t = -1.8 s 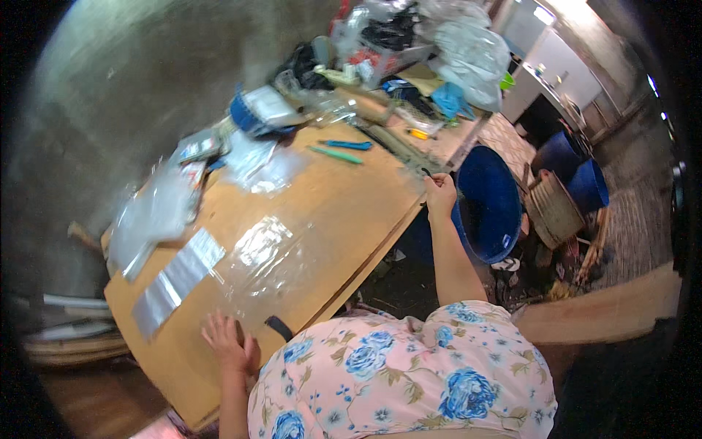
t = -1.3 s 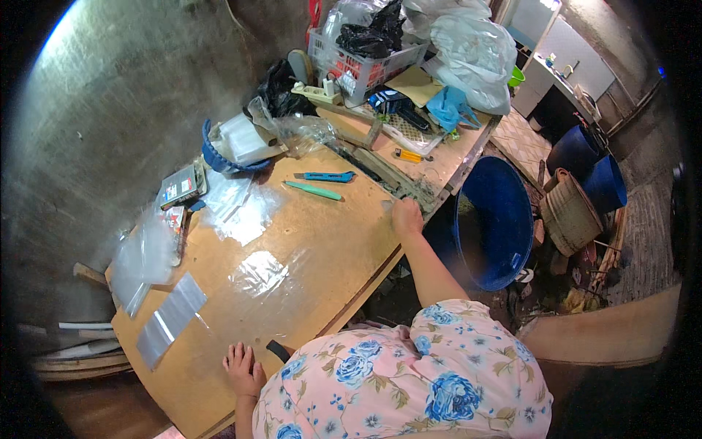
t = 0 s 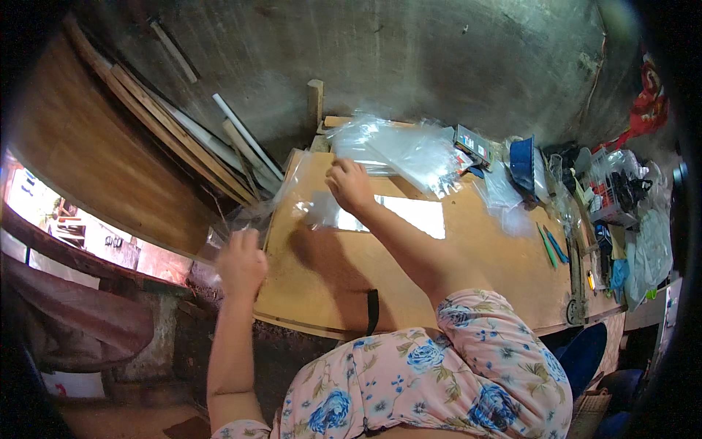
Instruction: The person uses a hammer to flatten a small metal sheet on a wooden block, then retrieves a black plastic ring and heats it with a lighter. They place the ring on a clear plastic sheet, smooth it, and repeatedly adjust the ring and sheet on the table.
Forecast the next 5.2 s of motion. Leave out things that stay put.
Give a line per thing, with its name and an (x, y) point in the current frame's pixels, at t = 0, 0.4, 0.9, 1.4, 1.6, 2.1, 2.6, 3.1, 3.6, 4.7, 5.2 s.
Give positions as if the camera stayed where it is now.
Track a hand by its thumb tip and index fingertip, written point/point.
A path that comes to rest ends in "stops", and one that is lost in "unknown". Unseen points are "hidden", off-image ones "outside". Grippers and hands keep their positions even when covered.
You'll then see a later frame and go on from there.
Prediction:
stack of long silvery plastic sleeves: (384, 215) (383, 214) (432, 209) (473, 223) (491, 212) (487, 148) (425, 209) stops
clear plastic sheet: (280, 198) (308, 226) (350, 226) stops
clear plastic sheet: hidden hidden hidden (462, 262) (434, 254) (363, 305) (388, 293) (464, 262) (485, 257) stops
left hand: (253, 250)/(253, 235) (314, 268)/(312, 255) (391, 255)/(374, 237) (440, 250)/(440, 244) (408, 256)/(408, 256) (327, 313)/(323, 310) (378, 288)/(373, 286) (402, 370)/(401, 367) (390, 388)/(391, 375) (402, 362)/(398, 354) (402, 358)/(397, 351)
right hand: (331, 183)/(332, 171) (359, 226)/(359, 223) (447, 203)/(444, 200) (493, 229)/(489, 221) (525, 206)/(526, 202) (494, 180)/(492, 175) (394, 293)/(385, 277) (489, 250)/(486, 253) (513, 254)/(509, 256) stops

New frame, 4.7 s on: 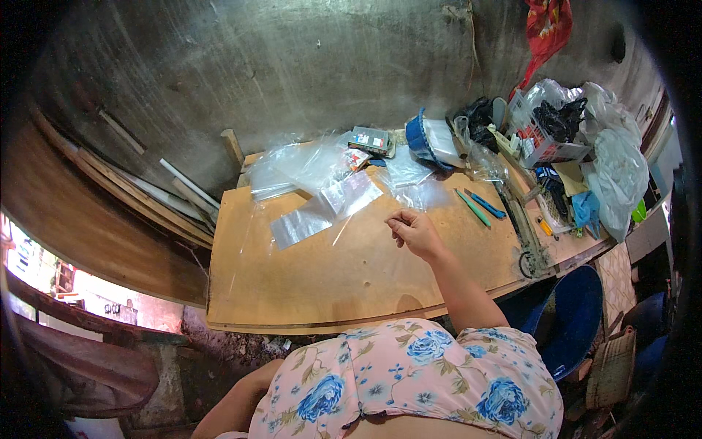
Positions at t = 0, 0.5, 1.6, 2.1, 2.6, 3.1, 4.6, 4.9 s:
clear plastic sheet: (364, 234) (362, 232) (365, 248) (379, 216) (386, 233) (388, 232) (380, 270) (384, 265)
left hand: (320, 345)/(321, 340) (320, 342)/(320, 338) (358, 236)/(337, 218) (365, 233)/(360, 235) (359, 232)/(352, 239) (376, 249)/(373, 251) (379, 290)/(379, 263) (374, 292)/(374, 262)
right hand: (389, 223)/(387, 226) (387, 222)/(385, 225) (367, 215)/(372, 214) (401, 206)/(408, 200) (418, 218)/(414, 222) (412, 229)/(412, 231) (392, 311)/(387, 303) (401, 260)/(400, 251)

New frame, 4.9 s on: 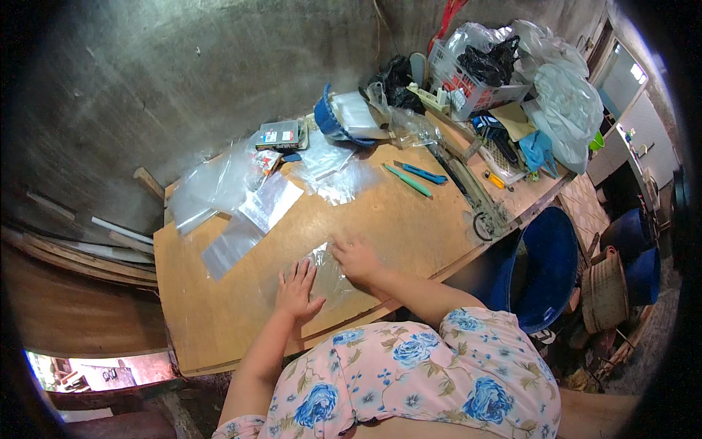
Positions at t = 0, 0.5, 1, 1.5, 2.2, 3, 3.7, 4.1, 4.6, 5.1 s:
black curved plastic ring piece: (477, 226) (477, 226) (477, 226) (477, 226) (477, 226) (477, 226) (478, 226) (389, 234) (383, 236) (401, 223)
clear plastic sheet: (324, 269) (325, 250) (332, 239) (344, 228) (333, 243) (335, 245) (332, 240) (323, 245) (319, 247) (319, 249)
left hand: (322, 299)/(313, 268) (322, 305)/(315, 272) (302, 306)/(293, 272) (352, 218)/(338, 204) (329, 263)/(326, 262) (367, 247)/(359, 231) (366, 247)/(355, 227) stops
right hand: (340, 259)/(337, 249) (334, 287)/(321, 270) (370, 193)/(368, 181) (370, 218)/(366, 218) (383, 225)/(380, 221) (390, 247)/(388, 233) (477, 224)/(481, 224) (387, 231)/(391, 233) (381, 233)/(386, 234) (400, 219)/(403, 221)

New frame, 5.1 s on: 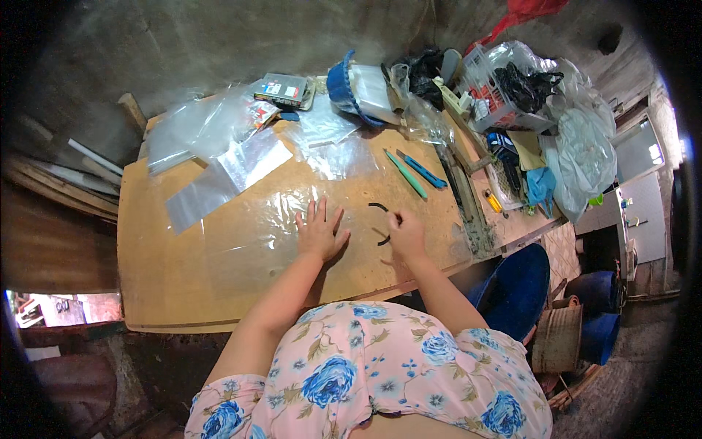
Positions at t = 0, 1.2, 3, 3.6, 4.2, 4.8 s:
black curved plastic ring piece: (389, 219) (307, 262) (212, 263) (400, 252) (465, 236) (462, 248)
clear plastic sheet: (294, 223) (254, 237) (253, 232) (259, 230) (306, 217) (238, 251)
left hand: (346, 232)/(340, 207) (203, 265)/(197, 247) (210, 263)/(202, 243) (218, 274)/(211, 249) (259, 282)/(261, 276) (210, 272)/(204, 265)
right hand: (390, 215)/(392, 217) (320, 258)/(319, 250) (224, 258)/(227, 253) (404, 243)/(410, 234) (456, 240)/(458, 242) (264, 251)/(256, 245)

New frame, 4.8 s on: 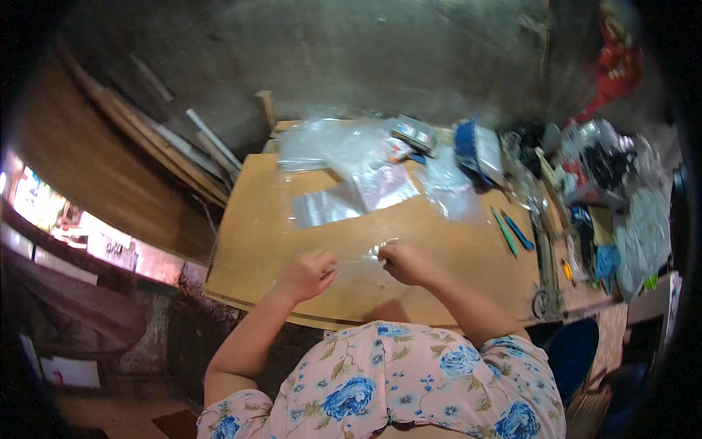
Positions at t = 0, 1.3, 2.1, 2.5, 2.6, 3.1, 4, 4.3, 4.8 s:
stack of long silvery plastic sleeves: (355, 195) (356, 204) (375, 192) (401, 207) (446, 180) (377, 99) (316, 192) stops
clear plastic sheet: (358, 260) (270, 200) stops
clear plastic sheet: hidden hidden (362, 230) (345, 262) (347, 265) (362, 271) (353, 247) (386, 247) (385, 225)
left hand: (334, 270)/(330, 262) (267, 262)/(261, 244) (319, 325)/(326, 295) (370, 267)/(353, 238) (366, 276)/(354, 247) (367, 298)/(373, 276) (339, 226)/(336, 216) (360, 211)/(348, 194) (354, 206)/(358, 209)
right hand: (387, 265)/(380, 259) (324, 238)/(324, 228) (397, 203)/(393, 200) (432, 200)/(435, 195) (485, 187)/(489, 182) (389, 110)/(390, 107) (363, 243)/(363, 242) (402, 214)/(404, 224) (436, 206)/(425, 222)

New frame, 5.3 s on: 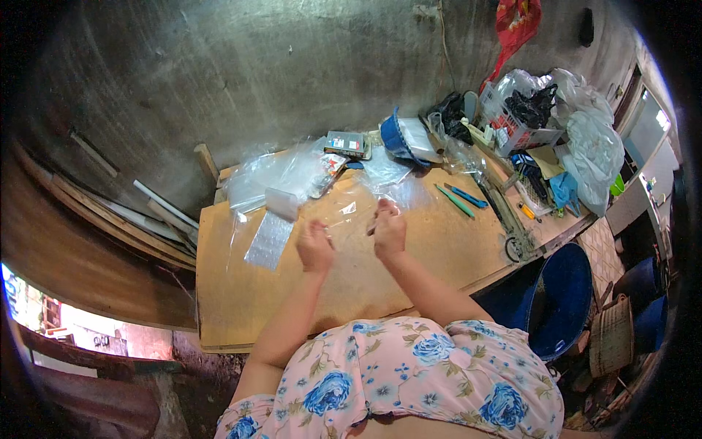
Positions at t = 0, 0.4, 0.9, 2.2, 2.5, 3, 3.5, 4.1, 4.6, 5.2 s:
clear plastic sheet: (349, 219) (354, 220) (349, 266) (379, 250) (380, 251) (394, 238) (383, 242) stops
left hand: (320, 221)/(328, 225) (327, 218)/(325, 220) (322, 236)/(315, 241) (356, 288)/(351, 262) (355, 287)/(349, 261) (411, 241)/(407, 239) (402, 252)/(399, 243) (409, 259)/(404, 242) stops
right hand: (379, 201)/(374, 211) (363, 220)/(364, 221) (398, 234)/(392, 241) (420, 216)/(424, 202) (425, 219)/(426, 219) (426, 241)/(422, 248) (427, 243)/(430, 239) (429, 261)/(429, 248) (438, 260)/(441, 248) (507, 246)/(510, 246)

